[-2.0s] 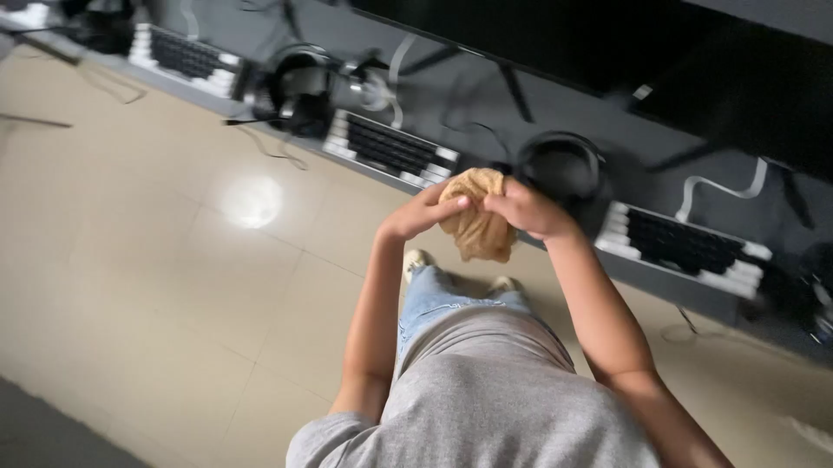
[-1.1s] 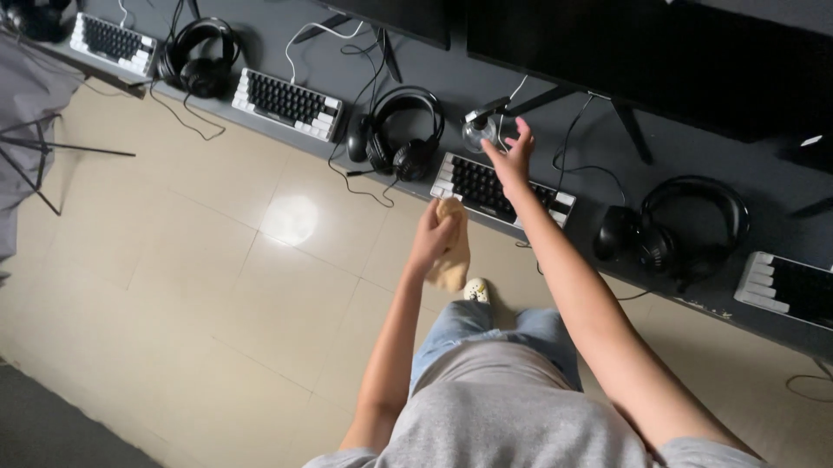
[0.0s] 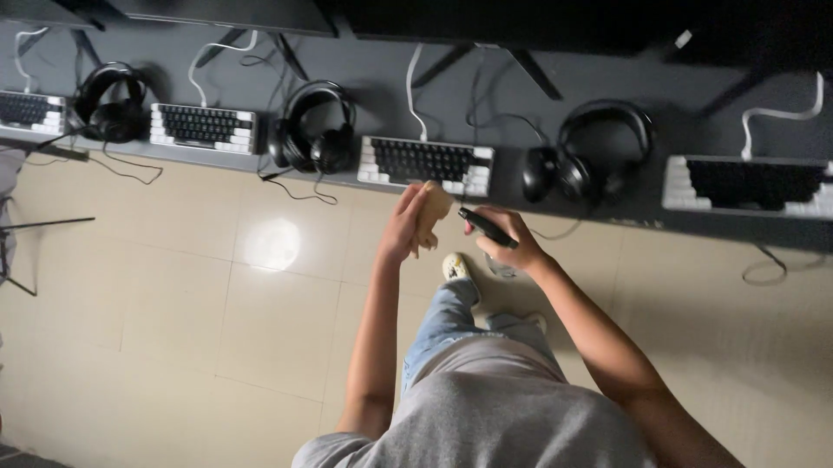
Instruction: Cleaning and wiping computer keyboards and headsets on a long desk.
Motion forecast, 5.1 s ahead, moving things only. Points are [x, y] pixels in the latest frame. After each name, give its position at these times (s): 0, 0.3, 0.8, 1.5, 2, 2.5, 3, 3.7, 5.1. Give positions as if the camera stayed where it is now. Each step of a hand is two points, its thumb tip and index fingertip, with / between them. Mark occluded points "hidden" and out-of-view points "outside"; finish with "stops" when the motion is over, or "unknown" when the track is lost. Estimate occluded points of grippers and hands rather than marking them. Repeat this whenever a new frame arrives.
tan cleaning cloth: [433, 212] [518, 244] [605, 288] [580, 313] [591, 336] [589, 318] [589, 259] [599, 235] [593, 239]
clear spray bottle with black trigger: [498, 247] [591, 318] [631, 402] [589, 391] [609, 370] [646, 305] [613, 165] [616, 140] [781, 148]
left hand: [422, 192]/[432, 193] [514, 215]/[521, 217] [620, 277]/[620, 266] [595, 291]/[604, 294] [602, 319]/[613, 324] [593, 307]/[604, 301] [580, 240]/[588, 237] [583, 221]/[591, 217] [555, 179]/[561, 173]
right hand: [481, 239]/[472, 230] [559, 288]/[550, 274] [601, 362]/[598, 351] [573, 363]/[578, 346] [592, 358]/[634, 346] [638, 293]/[697, 291] [604, 166]/[662, 137] [616, 148]/[686, 104] [622, 220]/[594, 207]

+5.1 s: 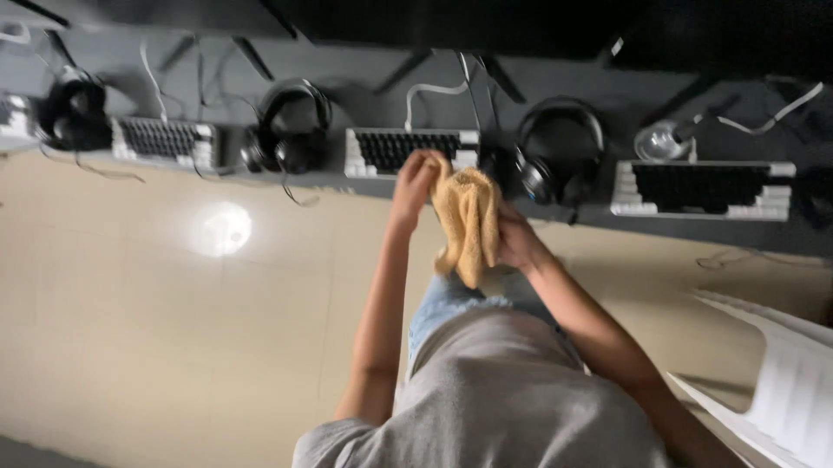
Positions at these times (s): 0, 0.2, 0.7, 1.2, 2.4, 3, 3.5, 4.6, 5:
tan cleaning cloth: [466, 221] [466, 197] [460, 157] [449, 139] [427, 129] [414, 139] [413, 131] [415, 149] [413, 152]
black and white keyboard with white cable: [406, 152] [406, 152] [406, 152] [406, 152] [406, 152] [406, 152] [406, 152] [426, 164] [428, 171]
left hand: [433, 163]/[440, 158] [419, 144]/[437, 148] [449, 109]/[450, 81] [416, 117]/[412, 120] [395, 127]/[392, 112] [417, 66]/[425, 71] [401, 91]/[403, 86] [381, 160]/[355, 143] [362, 150]/[362, 165]
right hand: [487, 203]/[465, 191] [472, 182]/[451, 177] [476, 142]/[454, 141] [463, 120]/[446, 119] [432, 124]/[426, 113] [423, 127]/[416, 109] [416, 110]/[412, 95] [412, 135]/[426, 141] [400, 175]/[413, 149]

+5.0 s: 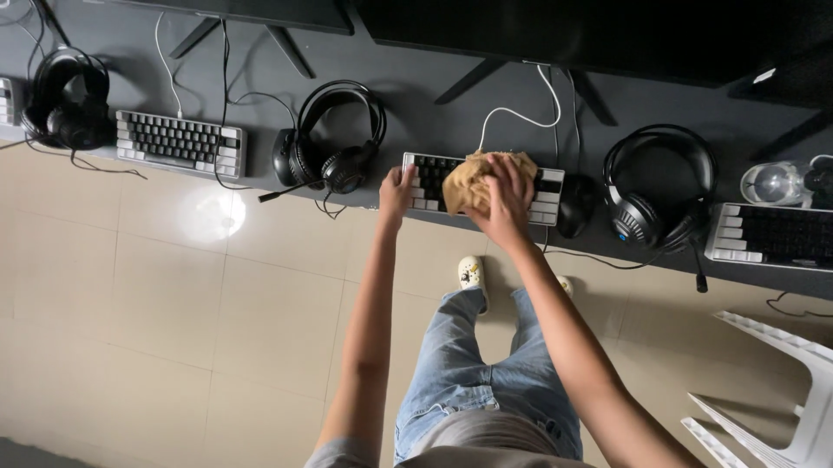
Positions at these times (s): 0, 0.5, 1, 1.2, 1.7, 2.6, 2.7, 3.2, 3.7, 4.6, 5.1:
tan cleaning cloth: [482, 182] [544, 162] [491, 190] [505, 196] [515, 215] [503, 233] [484, 229] [493, 196] [503, 197] [517, 181] [519, 159]
black and white keyboard with white cable: [482, 189] [480, 204] [478, 229] [495, 243] [496, 237] [496, 226] [510, 224] [468, 236] [471, 242] [468, 235] [466, 233]
left hand: [412, 164]/[409, 179] [422, 189]/[414, 180] [475, 221]/[454, 202] [506, 227]/[483, 208] [465, 201]/[505, 181] [464, 203]/[456, 183] [466, 219]/[449, 184] [422, 200]/[428, 189] [430, 212]/[436, 201] [442, 235]/[430, 199] [425, 247]/[404, 208]
right hand: [463, 206]/[483, 179] [567, 174]/[551, 147] [508, 189]/[498, 168] [533, 196]/[521, 174] [514, 239]/[532, 200] [461, 243]/[462, 196] [447, 243]/[476, 187] [481, 192]/[485, 160] [488, 229]/[483, 210] [493, 168]/[486, 166] [530, 164]/[530, 150]

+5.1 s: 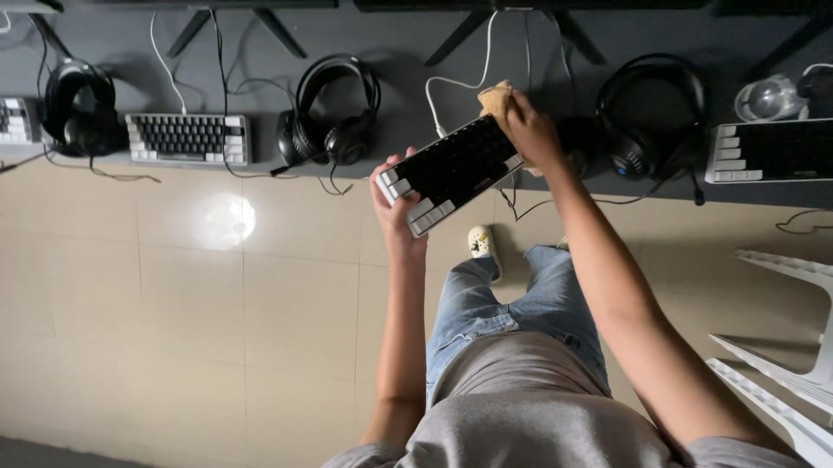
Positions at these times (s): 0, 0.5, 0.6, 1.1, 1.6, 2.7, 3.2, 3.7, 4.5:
tan cleaning cloth: [501, 107] [537, 120] [536, 141] [561, 141] [611, 110] [485, 134] [508, 139] [512, 174] [539, 177]
black and white keyboard with white cable: [453, 172] [469, 173] [464, 164] [495, 157] [520, 124] [466, 157] [472, 157] [491, 148] [454, 156]
left hand: [417, 198]/[391, 162] [421, 203]/[401, 166] [421, 202]/[400, 167] [448, 214]/[427, 174] [451, 172]/[444, 153] [437, 135]/[439, 116] [431, 136]/[434, 117] [517, 201]/[454, 100] [496, 192]/[524, 115]
right hand: [512, 110]/[510, 97] [543, 110]/[546, 106] [547, 113]/[542, 120] [573, 121]/[558, 112] [602, 98]/[604, 88] [483, 130]/[473, 122] [509, 147]/[497, 141] [528, 167]/[509, 160] [570, 158]/[546, 150]

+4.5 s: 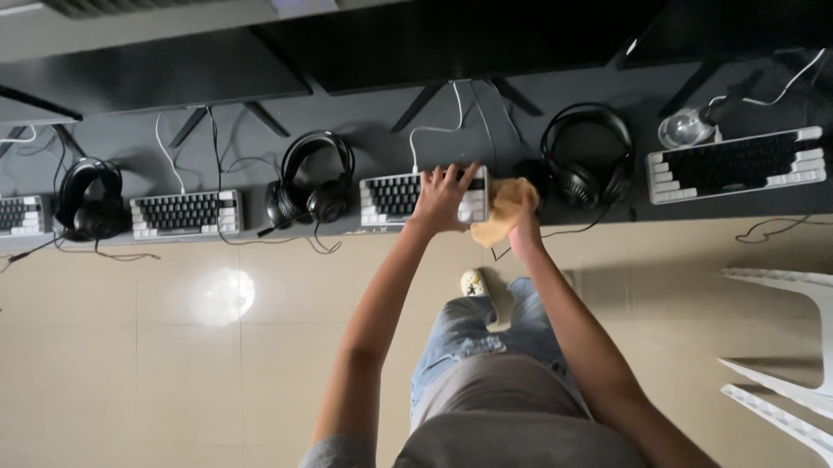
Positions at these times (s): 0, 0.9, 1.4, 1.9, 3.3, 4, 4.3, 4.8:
tan cleaning cloth: [505, 211] [529, 218] [505, 158] [427, 121] [486, 229] [502, 247] [522, 273] [528, 248]
black and white keyboard with white cable: [423, 199] [408, 200] [385, 184] stops
black headset cable: [498, 254] [498, 254] [458, 130] [406, 165] [480, 181] [529, 240] [594, 343] outside
left hand: [465, 226]/[476, 158] [484, 196]/[470, 150] [444, 149]/[444, 142] [442, 160]/[439, 158] [468, 200]/[473, 190] [470, 198]/[477, 197] [451, 180]/[461, 181] [525, 241]/[529, 229]
right hand: [528, 191]/[509, 187] [574, 202]/[547, 192] [505, 164]/[508, 154] [427, 85]/[427, 82] [489, 217]/[478, 214] [514, 244]/[499, 244] [529, 264]/[513, 258] [532, 245]/[521, 238]

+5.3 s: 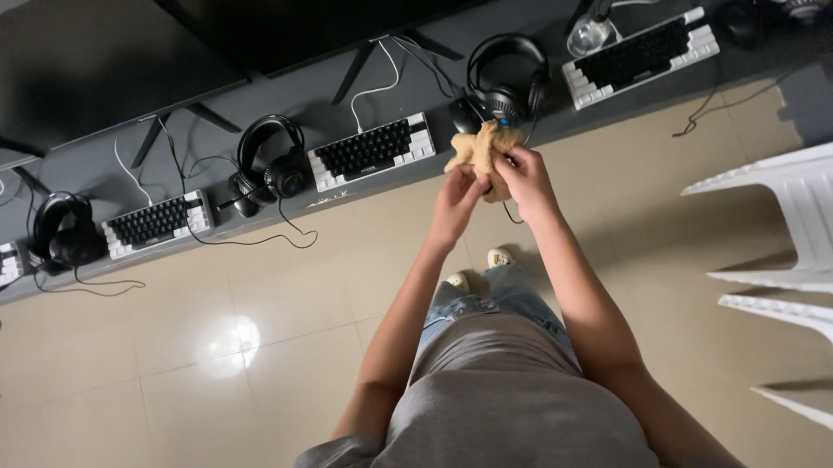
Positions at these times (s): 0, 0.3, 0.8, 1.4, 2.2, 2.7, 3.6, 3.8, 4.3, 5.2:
tan cleaning cloth: [483, 156] [490, 165] [477, 206] [494, 227] [478, 214] [498, 223] [540, 187] [590, 210] [496, 225] [501, 198]
black headset cable: [505, 205] [480, 209] [461, 186] [448, 180] [451, 191] [460, 196] [487, 207] [477, 203] [490, 230] [459, 257]
left hand: [482, 180]/[481, 172] [470, 197]/[472, 198] [453, 172]/[465, 165] [392, 135]/[405, 142] [443, 180]/[462, 185] [465, 198]/[479, 203] [493, 230]/[500, 234] [475, 203]/[481, 208] [491, 257]/[494, 253] [456, 230]/[444, 209]
right hand: [493, 154]/[487, 152] [503, 154]/[492, 149] [489, 187]/[474, 176] [496, 215]/[485, 208] [487, 220]/[485, 221] [499, 219]/[494, 217] [559, 186]/[554, 174] [611, 203]/[574, 202] [531, 205]/[513, 206] [495, 183]/[490, 188]

